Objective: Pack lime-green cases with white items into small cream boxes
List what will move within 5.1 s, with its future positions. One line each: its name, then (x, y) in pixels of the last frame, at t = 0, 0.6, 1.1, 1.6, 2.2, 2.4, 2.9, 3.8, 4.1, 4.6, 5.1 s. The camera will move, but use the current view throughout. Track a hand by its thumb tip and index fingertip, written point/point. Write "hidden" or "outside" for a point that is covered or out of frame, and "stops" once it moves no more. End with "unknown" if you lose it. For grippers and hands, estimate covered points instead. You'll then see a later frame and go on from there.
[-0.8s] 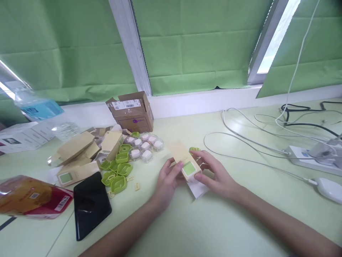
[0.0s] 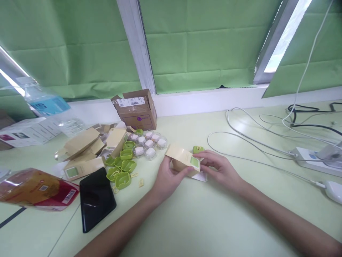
small cream box: (184, 160) (186, 162) (185, 161) (185, 162) (184, 160) (184, 161) (186, 165) (188, 165) (189, 165) (189, 168) (186, 164)
left hand: (192, 166)/(182, 152) (186, 161)/(175, 148) (181, 156)/(181, 145) (183, 158)/(180, 146) (184, 160)/(178, 146) (184, 160)/(178, 146) (186, 164)/(184, 150) (187, 166)/(187, 152) (188, 166)/(186, 151) (188, 167)/(190, 156) (187, 165)/(181, 156)
right hand: (201, 165)/(193, 158) (205, 157)/(198, 154) (201, 170)/(197, 156) (199, 169)/(196, 158) (204, 168)/(195, 162) (204, 166)/(196, 162) (196, 177)/(191, 159) (197, 176)/(196, 165) (199, 174)/(194, 159) (197, 177)/(193, 158) (198, 172)/(192, 159)

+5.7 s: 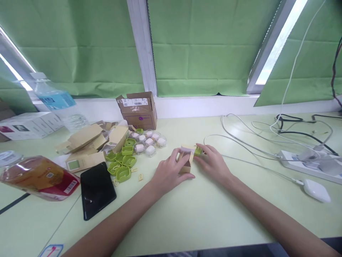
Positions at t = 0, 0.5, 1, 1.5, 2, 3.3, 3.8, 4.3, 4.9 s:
lime-green case with yellow loop: (198, 151) (190, 160) (200, 156) (194, 159) (193, 159) hidden hidden hidden hidden
left hand: (196, 176)/(193, 158) (200, 177)/(190, 156) (199, 179)/(186, 158) (195, 175)/(186, 157) (196, 176)/(191, 153) (189, 167)/(191, 160) (185, 164)/(192, 160) (183, 161)/(187, 164) (186, 168)/(194, 159)
right hand: (197, 156)/(196, 145) (193, 170)/(193, 149) (202, 166)/(202, 148) (196, 170)/(194, 153) (196, 166)/(197, 156) (195, 170)/(195, 156) (196, 169)/(188, 162) (194, 170)/(186, 165) (198, 166)/(191, 160)

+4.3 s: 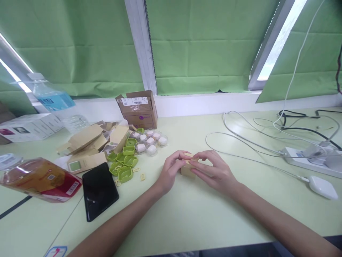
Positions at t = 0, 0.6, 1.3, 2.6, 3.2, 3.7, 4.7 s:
small cream box: (188, 165) (192, 163) (192, 160) (187, 137) stops
lime-green case lid: (130, 161) (130, 161) (130, 161) (130, 161) hidden hidden (183, 157)
left hand: (185, 160)/(190, 162) (189, 167)/(196, 158) (188, 166)/(194, 155) (123, 137)/(112, 128) (145, 148)/(140, 151) (143, 160)/(143, 162) (145, 174)/(147, 173)
right hand: (197, 169)/(189, 164) (201, 165)/(193, 159) (198, 166)/(192, 159) (189, 159)/(182, 158) (187, 160)/(179, 159) (185, 163)/(178, 163) (182, 164)/(178, 148)

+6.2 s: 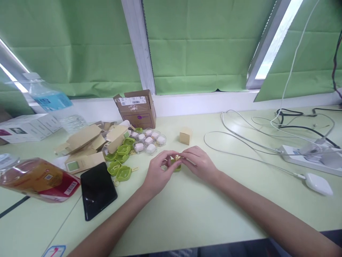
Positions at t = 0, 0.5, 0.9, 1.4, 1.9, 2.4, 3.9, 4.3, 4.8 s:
left hand: (179, 161)/(179, 156) (176, 158)/(180, 157) (176, 162)/(179, 161) (176, 164)/(180, 165) (174, 164)/(179, 168) (174, 165)/(178, 168) (173, 160)/(176, 164) (173, 157)/(177, 158) (172, 159)/(176, 160)
right hand: (181, 160)/(177, 158) (178, 162)/(178, 160) (172, 177)/(173, 161) (174, 174)/(174, 166) (175, 174)/(173, 167) (174, 174)/(173, 168) (175, 168)/(170, 159) (176, 165)/(171, 154) (174, 168)/(170, 158)

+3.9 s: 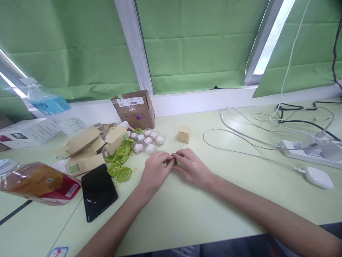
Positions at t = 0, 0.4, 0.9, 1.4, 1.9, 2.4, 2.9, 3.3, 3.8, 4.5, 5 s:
lime-green case lid: (173, 161) (175, 159) (173, 161) (171, 162) (171, 163) (172, 163) (177, 155) (176, 158) (176, 157) (175, 160) (176, 161)
left hand: (173, 159)/(175, 163) (172, 156)/(176, 156) (172, 158)/(175, 159) (172, 159)/(172, 162) (172, 159)/(174, 164) (171, 160)/(173, 168) (174, 162)/(179, 151) (175, 163)/(178, 157) (174, 163)/(178, 163) (172, 167)/(174, 168) (172, 168)/(177, 169)
right hand: (174, 167)/(169, 158) (175, 164)/(170, 153) (174, 166)/(169, 157) (173, 166)/(168, 157) (175, 164)/(169, 157) (174, 165)/(170, 160) (178, 160)/(175, 152) (176, 164)/(173, 158) (177, 164)/(173, 157) (176, 168)/(172, 159) (176, 166)/(172, 161)

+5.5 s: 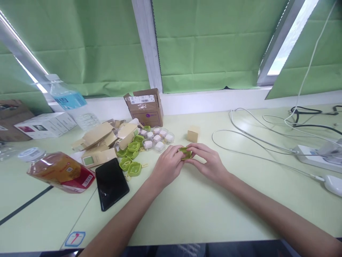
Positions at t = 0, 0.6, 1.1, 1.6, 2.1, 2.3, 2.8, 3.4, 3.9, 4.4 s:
lime-green case lid: (185, 153) (185, 157) (184, 153) (184, 156) (179, 160) (181, 158) (187, 153) (188, 152) (187, 153) (186, 154)
clear case with white item: (160, 147) (160, 147) (160, 147) (160, 147) (159, 146) (161, 146) (160, 144) (164, 147) (162, 149) (166, 150)
left hand: (182, 158)/(186, 158) (181, 161)/(183, 163) (187, 156)/(185, 157) (189, 162)/(188, 154) (165, 147)/(160, 139) (165, 148)/(162, 141) (163, 138)/(162, 138) (161, 138)/(167, 137) (171, 144)/(163, 146) (163, 139)/(164, 140)
right hand: (188, 160)/(185, 154) (188, 163)/(186, 159) (190, 153)/(187, 144) (191, 157)/(184, 151) (184, 168)/(180, 152) (180, 168)/(177, 149) (187, 160)/(184, 145) (188, 159)/(185, 145) (189, 161)/(184, 145) (189, 162)/(183, 147)

